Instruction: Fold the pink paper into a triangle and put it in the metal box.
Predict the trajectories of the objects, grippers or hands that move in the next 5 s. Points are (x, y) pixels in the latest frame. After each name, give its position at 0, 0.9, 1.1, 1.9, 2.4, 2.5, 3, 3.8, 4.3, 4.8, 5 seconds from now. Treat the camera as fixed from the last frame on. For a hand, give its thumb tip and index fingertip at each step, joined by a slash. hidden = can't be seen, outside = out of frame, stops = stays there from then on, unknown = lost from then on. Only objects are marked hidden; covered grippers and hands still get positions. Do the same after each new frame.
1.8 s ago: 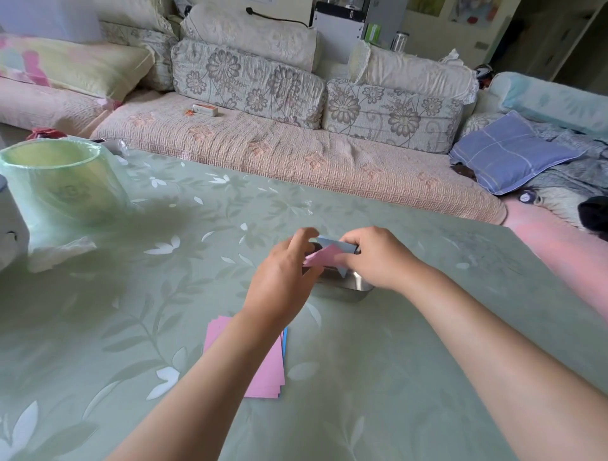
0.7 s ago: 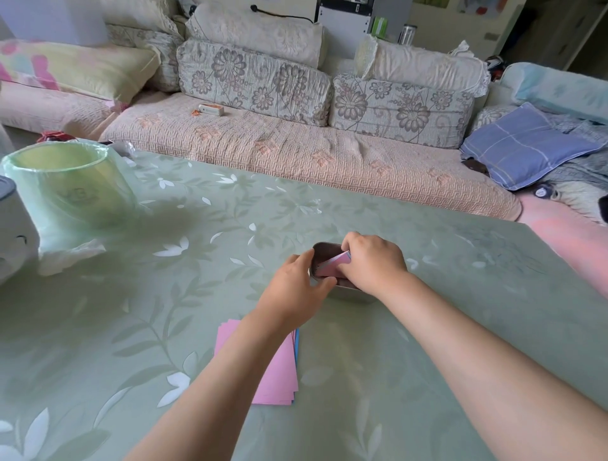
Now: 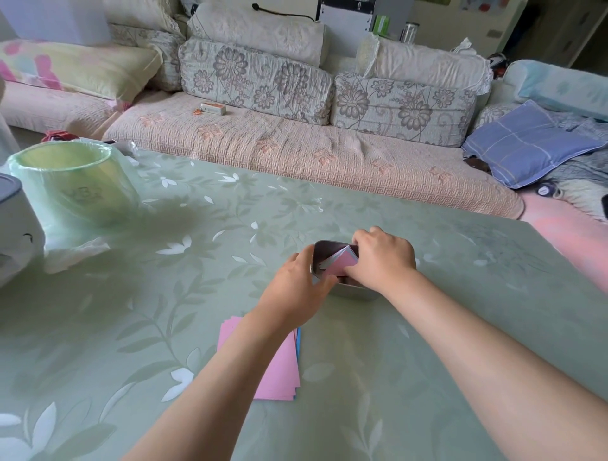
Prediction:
pink paper sheet: (275, 367) (275, 367) (260, 363) (356, 349) (370, 336) (377, 340) (396, 356) (390, 352) (395, 352) (395, 363) (396, 370)
left hand: (334, 273)/(322, 248) (252, 400)/(252, 304) (251, 397)/(254, 300) (325, 316)/(329, 322) (340, 317)/(347, 319) (346, 327)/(354, 328) (380, 336)/(379, 338) (375, 332)/(383, 338) (384, 328)/(385, 349) (377, 336)/(374, 355) (379, 340)/(369, 364)
right hand: (345, 262)/(357, 243) (259, 371)/(269, 300) (272, 340)/(271, 322) (394, 337)/(381, 302) (386, 364)/(381, 355) (382, 360)/(385, 359) (389, 348)/(396, 352) (389, 337)/(393, 335) (398, 331)/(383, 333) (391, 336)/(387, 352) (386, 337)/(390, 358)

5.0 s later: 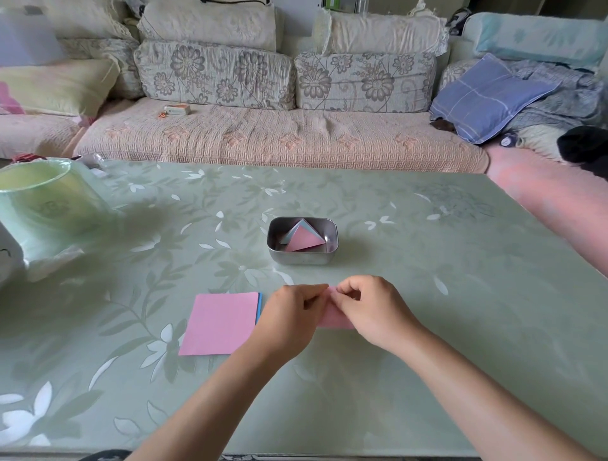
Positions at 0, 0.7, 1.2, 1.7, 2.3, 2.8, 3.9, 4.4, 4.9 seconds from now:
pink paper sheet: (332, 312) (316, 325) (327, 325) (325, 321) (330, 323) (325, 329) (338, 328) (346, 330) (339, 332)
left hand: (322, 292)/(315, 313) (324, 324)/(328, 330) (330, 344)/(345, 323) (336, 373)/(331, 335) (341, 375)/(343, 334) (319, 366)/(304, 349) (352, 375)/(347, 341) (346, 358)/(352, 341) (335, 335)/(341, 325)
right hand: (331, 289)/(335, 306) (323, 300)/(327, 312) (326, 306)/(318, 313) (327, 317)/(330, 323) (354, 345)/(347, 349) (354, 351)/(338, 342) (368, 351)/(355, 345) (385, 343)/(377, 342) (350, 340)/(347, 331)

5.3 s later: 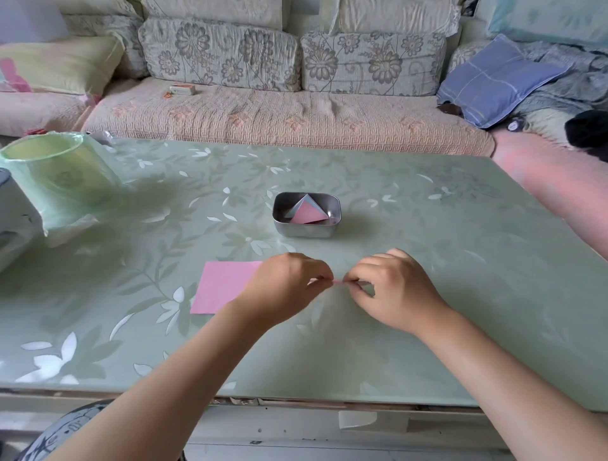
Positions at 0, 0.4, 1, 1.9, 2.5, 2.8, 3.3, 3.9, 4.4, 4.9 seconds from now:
pink paper sheet: (338, 281) (338, 280) (325, 265) (330, 265) (326, 258) (324, 261) (333, 281) (314, 254) (323, 251) (325, 249)
left hand: (332, 280)/(331, 277) (329, 264)/(333, 267) (315, 247)/(316, 253) (334, 255)/(328, 264) (280, 248)/(287, 248) (300, 241)/(306, 238) (330, 264)/(327, 271) (298, 241)/(303, 251) (319, 261)/(324, 259) (324, 260)/(332, 254)
right hand: (355, 282)/(352, 286) (354, 270)/(350, 272) (360, 265)/(362, 266) (339, 257)/(344, 266) (358, 249)/(358, 257) (355, 253)/(356, 261) (345, 266)/(348, 269) (360, 257)/(352, 247) (339, 267)/(338, 263) (341, 255)/(342, 259)

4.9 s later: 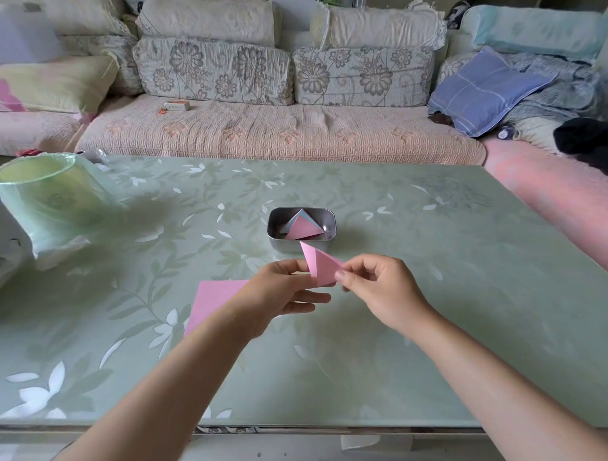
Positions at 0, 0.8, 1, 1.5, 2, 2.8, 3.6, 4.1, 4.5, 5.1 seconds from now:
pink paper sheet: (321, 267) (329, 276) (332, 279) (337, 293) (334, 314) (343, 312) stops
left hand: (320, 278)/(328, 271) (325, 267)/(332, 279) (328, 270)/(330, 273) (327, 280)/(325, 276) (322, 302)/(323, 302) (322, 325)/(344, 322) (341, 335)/(352, 319) (353, 328)/(362, 308) (339, 337)/(348, 325) (336, 339)/(342, 326)
right hand: (337, 272)/(338, 277) (338, 271)/(338, 267) (340, 274)/(339, 275) (343, 286)/(342, 286) (333, 306)/(336, 300) (335, 309)/(341, 299) (370, 296)/(350, 300) (354, 303)/(351, 298) (358, 301)/(351, 297) (359, 303)/(350, 298)

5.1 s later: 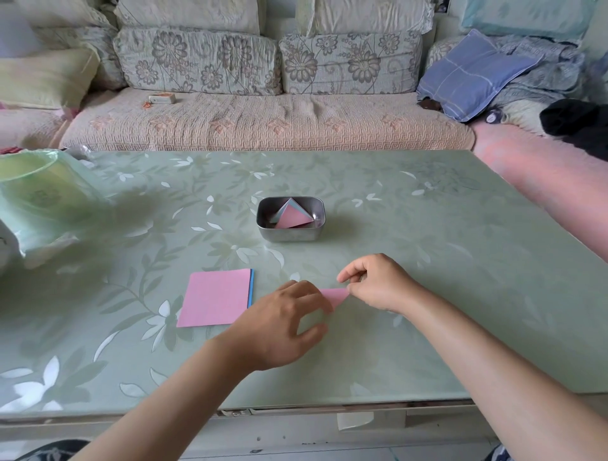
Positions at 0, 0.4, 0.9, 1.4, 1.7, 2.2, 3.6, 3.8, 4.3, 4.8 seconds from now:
pink paper sheet: (333, 298) (334, 295) (337, 294) (330, 299) (330, 301) (326, 293) (320, 291) (313, 279) (310, 281) (309, 288)
left hand: (326, 323)/(332, 310) (335, 326)/(340, 308) (346, 325)/(343, 300) (329, 332)/(334, 315) (326, 317)/(328, 302) (334, 308)/(327, 282) (317, 273)/(321, 279) (304, 264)/(308, 269) (300, 263)/(308, 270) (316, 274)/(312, 279)
right hand: (350, 287)/(340, 283) (329, 299)/(337, 281) (356, 280)/(343, 283) (331, 297)/(342, 283) (328, 294)/(339, 285) (330, 295)/(335, 289) (333, 277)/(333, 279) (342, 270)/(342, 272) (325, 268)/(327, 266) (323, 274)/(327, 280)

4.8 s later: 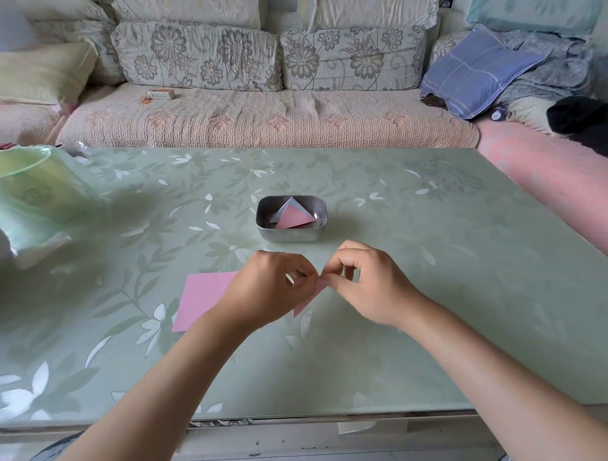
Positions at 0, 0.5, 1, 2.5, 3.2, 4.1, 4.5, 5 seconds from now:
pink paper sheet: (310, 292) (318, 264) (330, 280) (302, 232) (287, 220) (286, 219) (278, 218) (278, 218)
pink paper sheet: (203, 298) (203, 298) (203, 298) (203, 298) (203, 298) (203, 298) (203, 298) (192, 303)
left hand: (317, 277)/(313, 283) (309, 255)/(316, 258) (318, 268)/(321, 274) (267, 229)/(272, 235) (263, 239)/(256, 228) (255, 242)/(245, 220) (225, 305)/(212, 249) (218, 317)/(212, 264)
right hand: (324, 277)/(329, 283) (339, 259)/(343, 268) (329, 262)/(329, 267) (311, 227)/(310, 231) (296, 224)/(295, 223) (284, 209)/(293, 197) (221, 287)/(222, 260) (227, 277)/(224, 272)

